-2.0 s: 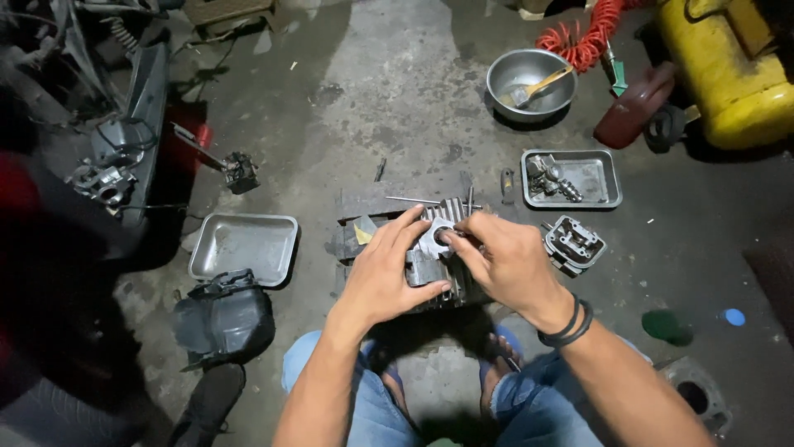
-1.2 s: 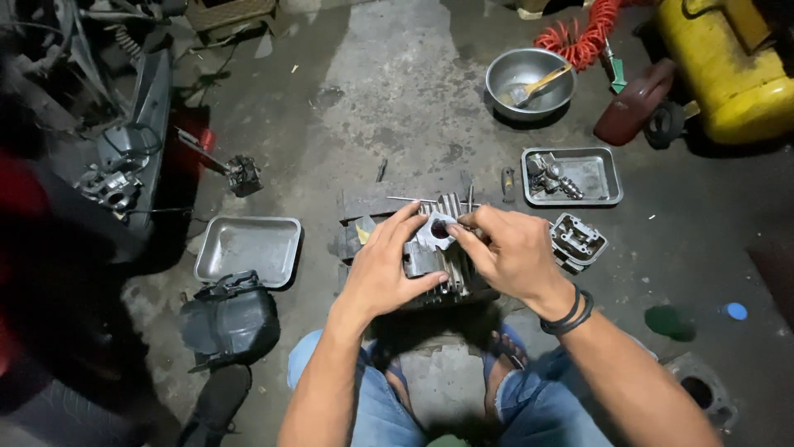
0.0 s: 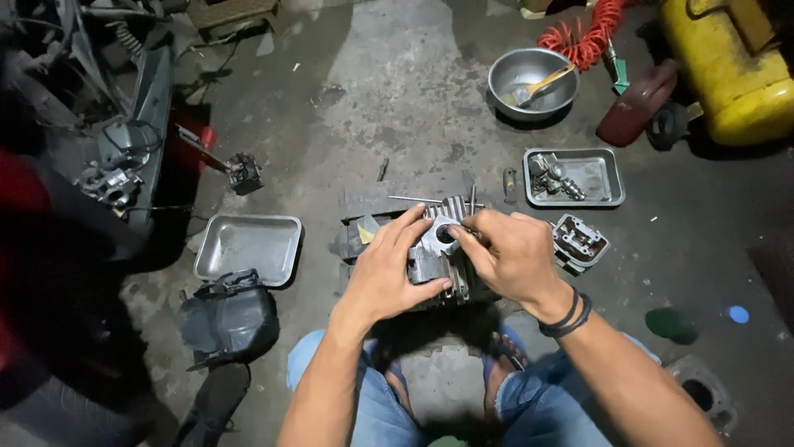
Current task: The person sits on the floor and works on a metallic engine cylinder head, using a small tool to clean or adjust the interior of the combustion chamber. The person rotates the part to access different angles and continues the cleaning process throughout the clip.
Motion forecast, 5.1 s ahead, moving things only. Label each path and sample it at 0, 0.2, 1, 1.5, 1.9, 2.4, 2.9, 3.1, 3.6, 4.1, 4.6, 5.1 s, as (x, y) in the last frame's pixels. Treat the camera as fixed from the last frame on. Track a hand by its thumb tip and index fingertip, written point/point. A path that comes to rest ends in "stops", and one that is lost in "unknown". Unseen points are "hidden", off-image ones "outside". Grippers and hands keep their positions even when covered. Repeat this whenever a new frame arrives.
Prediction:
right hand: (455, 230)/(464, 229) (451, 228)/(461, 229) (450, 226)/(465, 236) (447, 226)/(461, 236) (445, 229)/(464, 239) (444, 232)/(464, 240) (441, 232)/(458, 236) (447, 224)/(460, 224) (446, 224)/(455, 230) (445, 223)/(457, 225) stops

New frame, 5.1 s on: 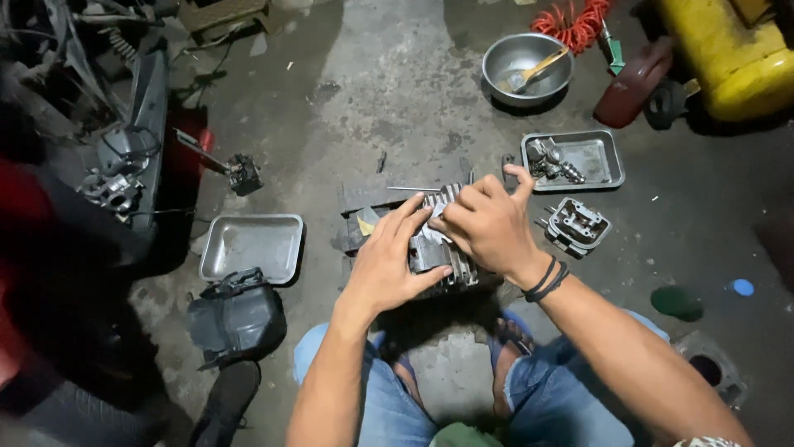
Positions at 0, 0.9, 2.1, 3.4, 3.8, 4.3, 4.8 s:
finned metal cylinder head: (435, 242) (440, 242) (430, 241) (429, 236) (430, 227) stops
small thin metal cleaning tool: hidden hidden (532, 158) hidden (530, 169) (536, 195) (548, 191)
left hand: (447, 276)/(430, 209) (446, 273)/(431, 208) (445, 290)/(426, 261) (449, 278)/(429, 247) (432, 255)/(413, 219) (419, 239)/(404, 208) (426, 229)/(402, 213)
right hand: (433, 212)/(454, 217) (443, 199)/(458, 194) (541, 165)/(540, 156) (438, 240)/(449, 241) (554, 182)/(557, 168) (563, 206)/(558, 188) (573, 202)/(571, 190)

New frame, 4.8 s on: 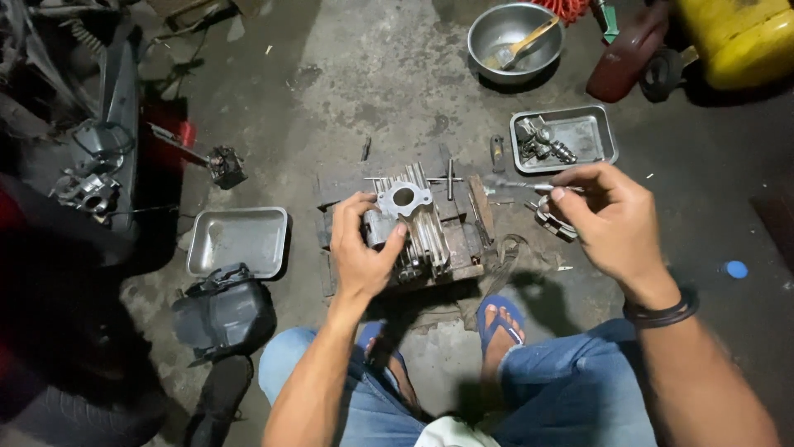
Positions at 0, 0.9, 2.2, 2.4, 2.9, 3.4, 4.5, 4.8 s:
finned metal cylinder head: (407, 226) (368, 240) (354, 223) (356, 225) (355, 222) (362, 222) (373, 218) (375, 217)
small thin metal cleaning tool: (533, 186) (429, 230) (395, 197) (389, 199) (374, 193) hidden (418, 165) hidden
left hand: (403, 227)/(377, 210) (301, 239)/(318, 238) (279, 227)/(293, 232) (281, 225)/(297, 229) (284, 222)/(298, 226) (296, 220)/(308, 224) (313, 218)/(316, 222) (314, 218)/(316, 221)
right hand: (560, 198)/(559, 185) (428, 238)/(427, 224) (397, 198)/(401, 194) (394, 200)/(395, 195) (384, 190)/(381, 186) (389, 175)/(396, 184) (427, 170)/(433, 166) (406, 182)/(416, 179)

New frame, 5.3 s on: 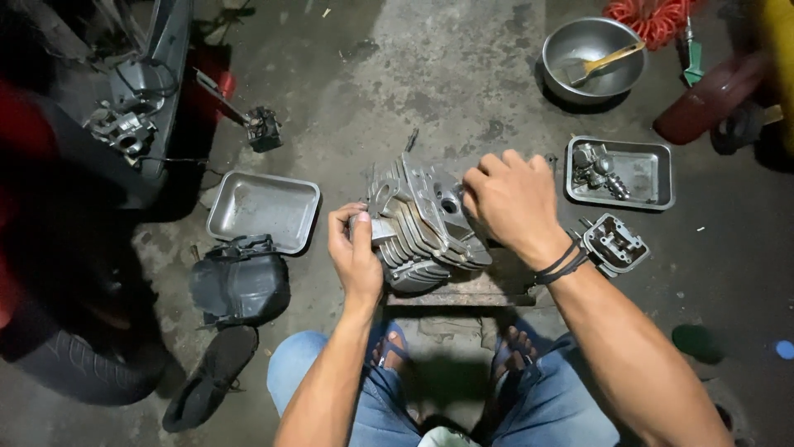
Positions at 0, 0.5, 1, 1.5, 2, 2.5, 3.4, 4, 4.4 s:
finned metal cylinder head: (426, 226) (426, 225) (426, 225) (458, 225) (496, 237) (494, 236) (493, 229) (498, 230) (503, 232)
small thin metal cleaning tool: hidden hidden hidden (517, 182) (579, 171) (560, 193) (515, 199) (517, 203) (526, 200)
left hand: (365, 215)/(364, 218) (367, 215)/(365, 220) (369, 214)/(367, 219) (440, 211)/(424, 213) (506, 231)/(478, 217) (469, 187)/(462, 187) (494, 188)/(483, 187) (492, 186)/(482, 195) (497, 189)/(488, 192)
right hand: (464, 185)/(479, 187) (464, 179)/(478, 184) (464, 183)/(475, 181) (525, 190)/(526, 178) (582, 180)/(587, 164) (573, 206)/(572, 192) (523, 211)/(528, 196) (522, 206)/(532, 197) (533, 199)/(534, 190)

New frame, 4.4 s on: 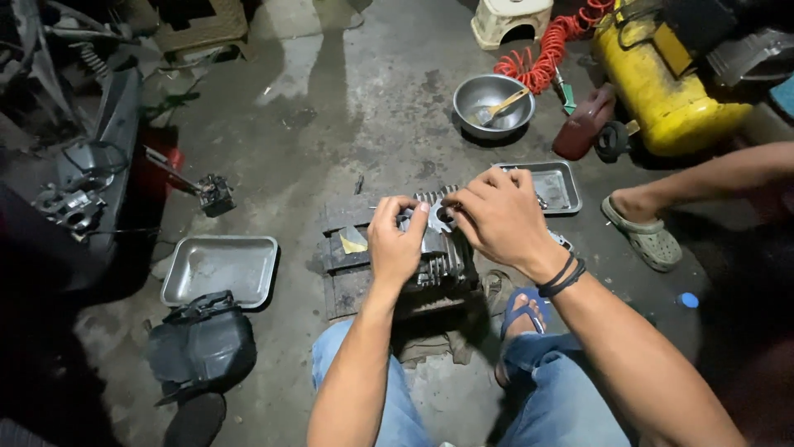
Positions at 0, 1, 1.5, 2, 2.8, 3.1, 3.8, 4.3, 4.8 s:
left hand: (426, 207)/(419, 210) (432, 224)/(417, 214) (444, 226)/(427, 216) (426, 220)/(414, 219) (408, 211)/(397, 217) (410, 209)/(395, 215) (419, 214)/(401, 217) stops
right hand: (454, 208)/(454, 201) (451, 215)/(450, 204) (442, 211)/(442, 200) (443, 212)/(439, 207) (455, 193)/(452, 192) (452, 202)/(451, 192) (450, 208)/(460, 208) (451, 207)/(453, 204) (455, 199)/(450, 189)

